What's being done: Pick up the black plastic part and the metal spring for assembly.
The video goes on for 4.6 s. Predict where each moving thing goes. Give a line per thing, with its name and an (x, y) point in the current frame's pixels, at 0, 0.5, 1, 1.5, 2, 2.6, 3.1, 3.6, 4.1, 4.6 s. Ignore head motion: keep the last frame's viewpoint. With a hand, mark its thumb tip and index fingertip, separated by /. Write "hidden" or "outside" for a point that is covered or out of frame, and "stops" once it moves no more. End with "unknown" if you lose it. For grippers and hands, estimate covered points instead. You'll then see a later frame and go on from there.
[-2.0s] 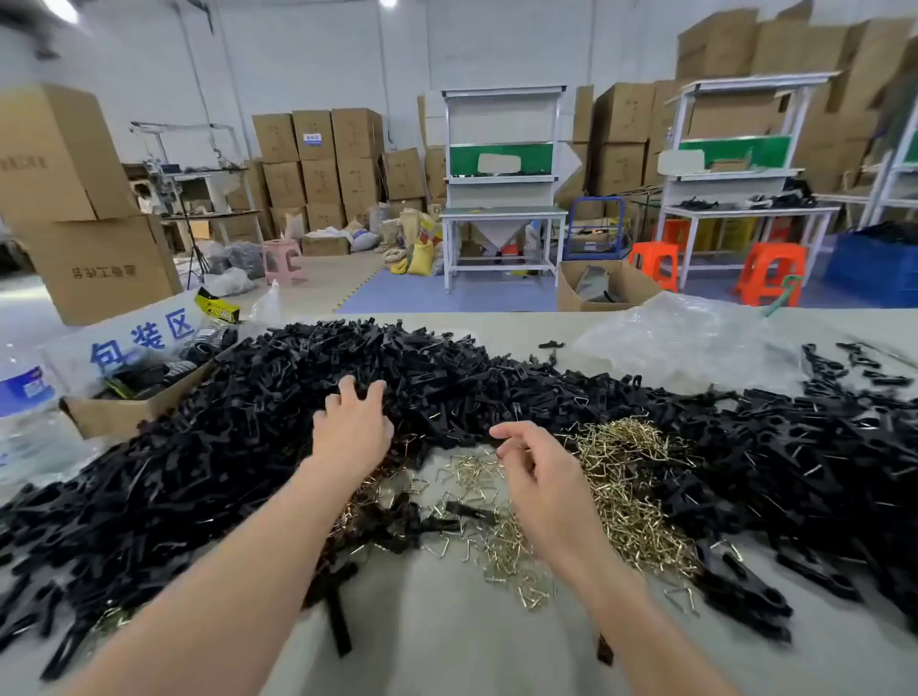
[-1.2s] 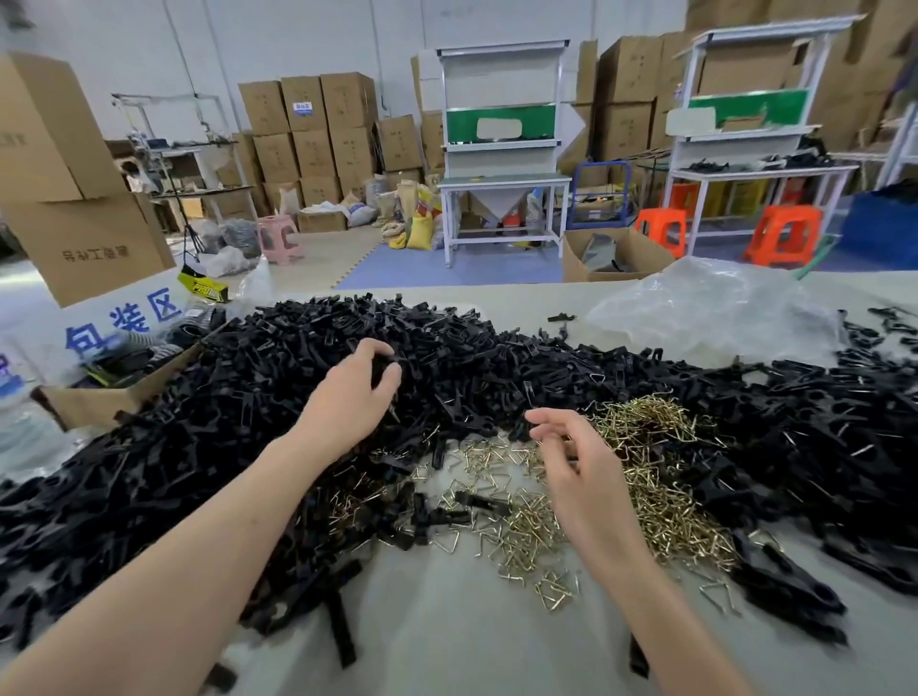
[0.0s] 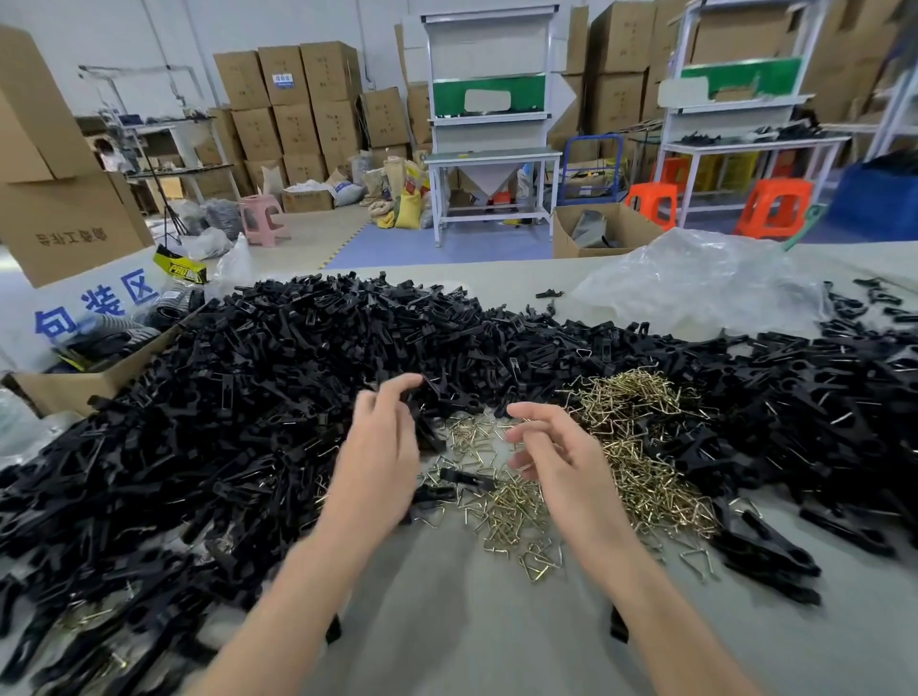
black plastic clip half: (414, 410) (454, 452) (372, 415) (388, 434) (446, 441) (473, 455) (480, 453) (481, 453) (521, 414) (551, 417)
black plastic clip half: hidden (473, 459) (425, 439) (519, 443) (492, 463) (488, 463) (489, 462) (496, 466) (534, 426) (569, 425)
left hand: (402, 405)/(419, 375) (453, 452)/(481, 427) (394, 435)/(366, 384) (393, 437)/(383, 414) (466, 449)/(457, 435) (477, 453)/(488, 446) (474, 452)/(492, 432) (521, 488)/(503, 442) (507, 480)/(487, 427) (509, 516)/(502, 510)
right hand: (523, 429)/(503, 408) (475, 462)/(458, 446) (439, 431)/(430, 422) (532, 415)/(508, 416) (499, 449)/(484, 433) (487, 448)/(473, 426) (484, 452)/(474, 428) (494, 443)/(483, 427) (555, 407)/(530, 403) (585, 404)/(557, 395)

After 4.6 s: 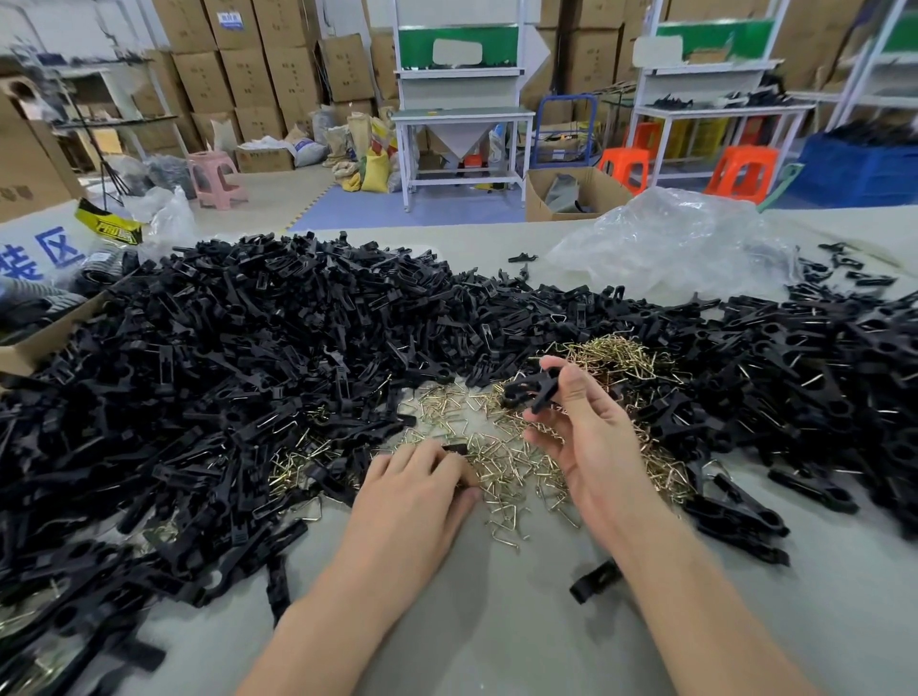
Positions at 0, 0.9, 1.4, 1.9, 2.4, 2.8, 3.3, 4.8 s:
black plastic clip half: (525, 386) (462, 444) (465, 434) (487, 408) (477, 409) (496, 403) (479, 404) (458, 430)
black plastic clip half: (544, 393) (485, 443) (488, 434) (506, 412) (498, 412) (512, 407) (499, 414) (468, 435)
brass wire spring: hidden (427, 439) (441, 420) (463, 431) (461, 426) (463, 423) (443, 430) hidden
left hand: (481, 490)/(474, 483) (423, 421)/(435, 409) (428, 423)/(439, 412) (456, 440)/(475, 414) (469, 438)/(456, 431) (452, 434)/(458, 413) (436, 420)/(440, 434) (450, 422)/(486, 397)
right hand: (561, 371)/(532, 362) (487, 403)/(451, 412) (492, 403)/(452, 413) (513, 390)/(472, 400) (507, 386)/(466, 393) (521, 386)/(483, 392) (516, 384)/(485, 379) (474, 418)/(441, 414)

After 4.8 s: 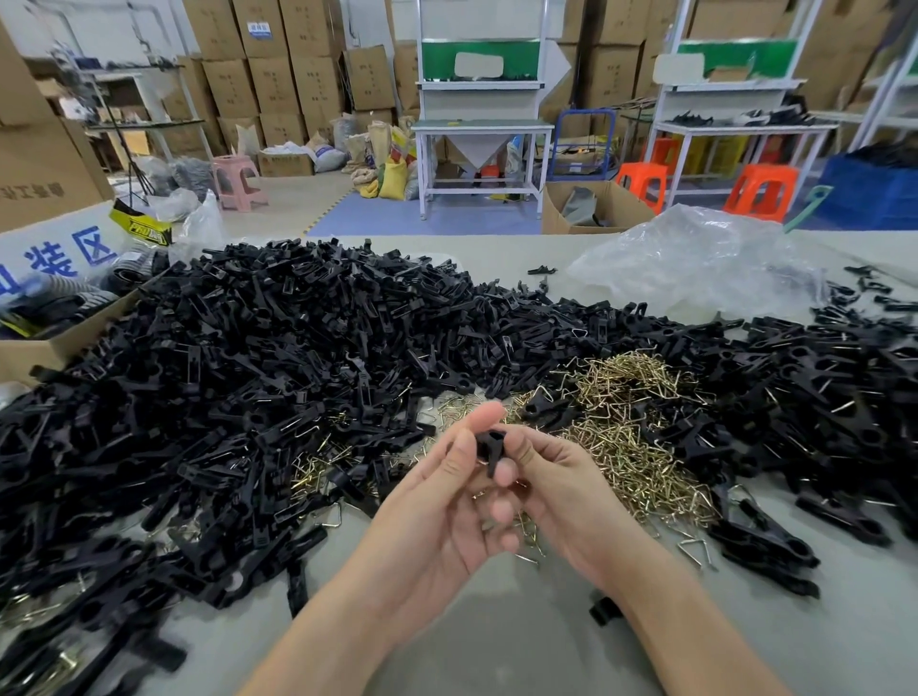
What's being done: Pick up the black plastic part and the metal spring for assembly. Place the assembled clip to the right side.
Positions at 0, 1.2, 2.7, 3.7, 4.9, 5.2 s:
black plastic clip half: (485, 443) (539, 375) hidden hidden hidden hidden
black plastic clip half: (495, 449) (540, 391) hidden hidden hidden hidden
black plastic clip half: hidden hidden (436, 423) (478, 408) (471, 424) (481, 427)
black plastic clip half: hidden hidden (514, 433) (519, 413) (491, 446) (495, 447)
left hand: (479, 435)/(514, 412) (436, 415)/(487, 423) (444, 422)/(433, 418) (466, 422)/(479, 401) (468, 441)/(482, 393) (479, 445)/(484, 414)
right hand: (500, 432)/(467, 426) (561, 408)/(546, 390) (486, 442)/(509, 434) (527, 416)/(505, 403) (494, 442)/(488, 419) (497, 438)/(489, 419)

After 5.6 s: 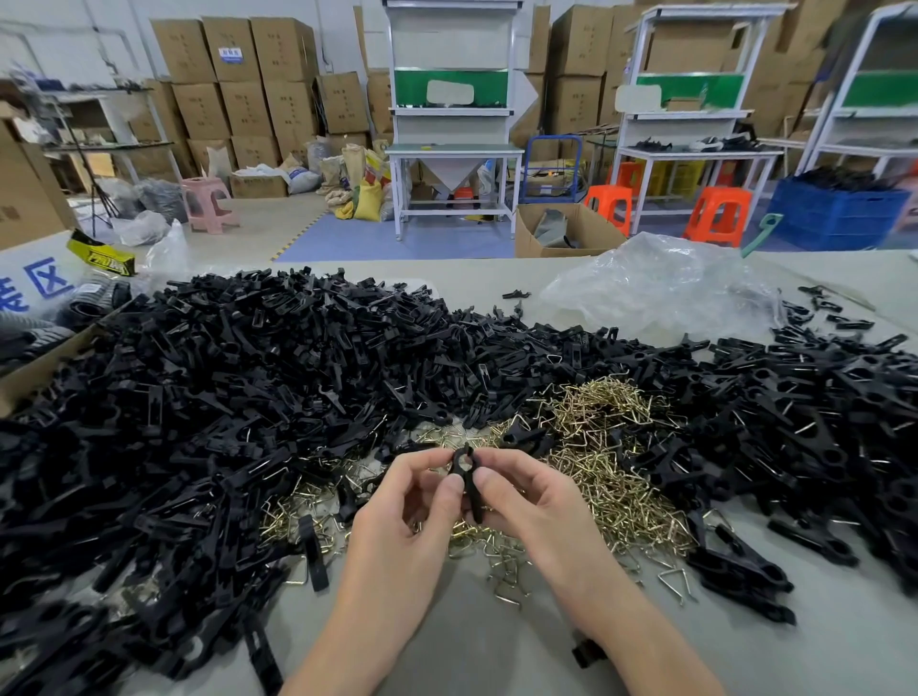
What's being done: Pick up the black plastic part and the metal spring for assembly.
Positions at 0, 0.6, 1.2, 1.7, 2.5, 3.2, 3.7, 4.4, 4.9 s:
black plastic clip half: (458, 468) (466, 488) (468, 481) (459, 474) (462, 461) (468, 460) (466, 457) (470, 474) (493, 488)
black plastic clip half: (473, 485) (482, 486) (475, 500) (466, 491) (466, 479) (472, 478) (468, 477) (473, 493) (499, 507)
brass wire spring: hidden hidden hidden hidden (536, 442) (507, 451) (483, 464) (490, 481) (500, 494)
left hand: (455, 486)/(459, 463) (456, 488)/(467, 472) (453, 501)/(462, 476) (447, 496)/(449, 472) (447, 484)/(449, 458) (456, 492)/(457, 458) (450, 493)/(455, 459) (448, 497)/(464, 466) (484, 508)/(491, 484)
right hand: (476, 475)/(464, 457) (483, 474)/(464, 456) (521, 452)/(512, 426) (556, 468)/(551, 458) (542, 445)/(540, 415) (504, 465)/(503, 448) (491, 469)/(501, 453) (484, 495)/(475, 482) (491, 479)/(442, 442)

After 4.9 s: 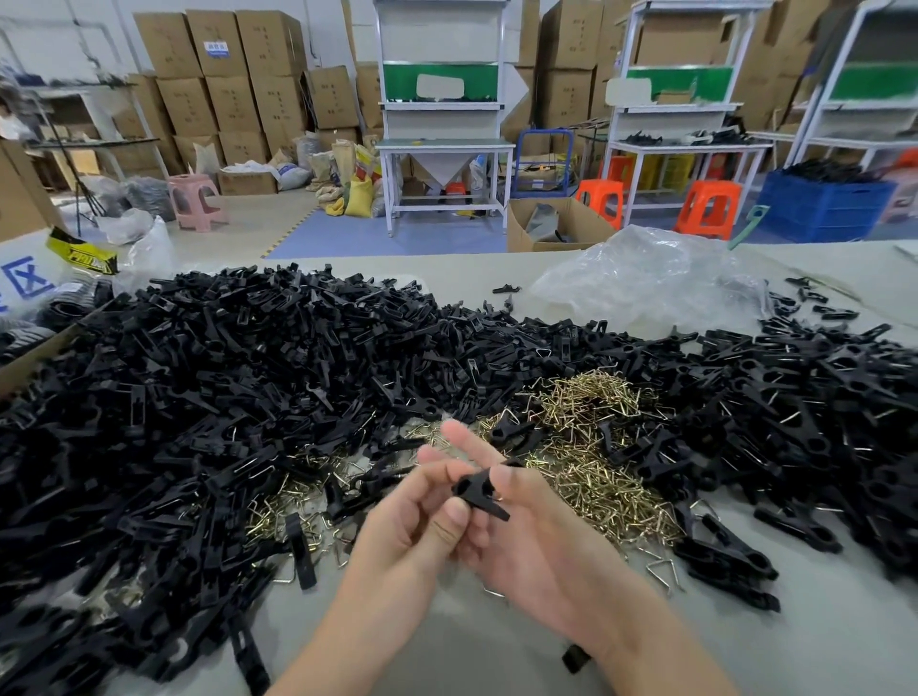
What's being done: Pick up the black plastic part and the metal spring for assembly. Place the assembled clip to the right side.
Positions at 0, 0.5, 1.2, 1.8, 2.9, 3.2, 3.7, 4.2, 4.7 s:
black plastic clip half: (479, 482) (480, 504) (487, 516) (466, 451) hidden hidden hidden hidden hidden
black plastic clip half: (485, 501) (487, 510) (494, 519) (470, 455) hidden hidden hidden hidden hidden
black plastic clip half: hidden hidden hidden hidden (387, 472) (417, 487) (411, 443) (413, 449) (442, 490)
black plastic clip half: hidden hidden hidden hidden hidden hidden (452, 466) (471, 463) (485, 473)
left hand: (470, 502)/(478, 478) (475, 509)/(495, 502) (476, 516)/(501, 525) (450, 488)/(468, 468) (391, 494)/(382, 474) (438, 486)/(442, 460) (384, 455)/(404, 442) (415, 479)/(412, 413) (461, 498)/(473, 475)
right hand: (475, 472)/(428, 437) (465, 485)/(440, 468) (455, 500)/(421, 475) (486, 439)/(435, 435) (491, 473)/(469, 442) (447, 492)/(435, 444) (475, 480)/(459, 456) (495, 465)/(476, 438) (493, 453)/(482, 436)

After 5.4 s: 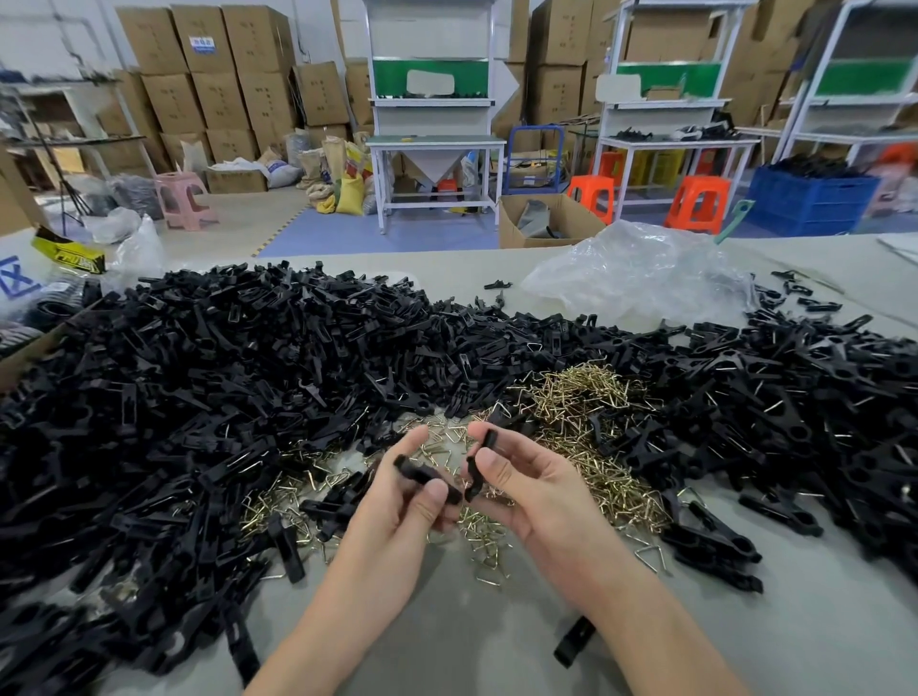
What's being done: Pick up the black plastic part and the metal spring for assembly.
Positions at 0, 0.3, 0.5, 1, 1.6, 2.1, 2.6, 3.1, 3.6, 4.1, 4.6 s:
black plastic clip half: (426, 478) (429, 473) (436, 475) (450, 486) (429, 447) (446, 452) (452, 461) (453, 431) (509, 428) (490, 434) (493, 434)
black plastic clip half: (480, 462) (475, 470) (474, 470) (485, 455) (469, 463) (466, 466) (473, 456) (465, 437) (520, 438) (495, 452) (496, 453)
left hand: (439, 490)/(435, 433) (431, 482)/(454, 439) (440, 478)/(450, 441) (448, 473)/(450, 477) (407, 455)/(425, 445) (425, 463)/(443, 457) (444, 484)/(459, 476) (452, 450)/(454, 443) (516, 445)/(515, 433) (487, 463)/(485, 447) (486, 462)/(482, 448)
right hand: (478, 458)/(463, 433) (473, 461)/(454, 439) (473, 460)/(456, 439) (483, 462)/(470, 436) (464, 464)/(465, 449) (451, 474)/(456, 458) (457, 473)/(456, 446) (514, 454)/(496, 415) (527, 462)/(523, 453) (542, 430)/(533, 432) (530, 448)/(527, 405)

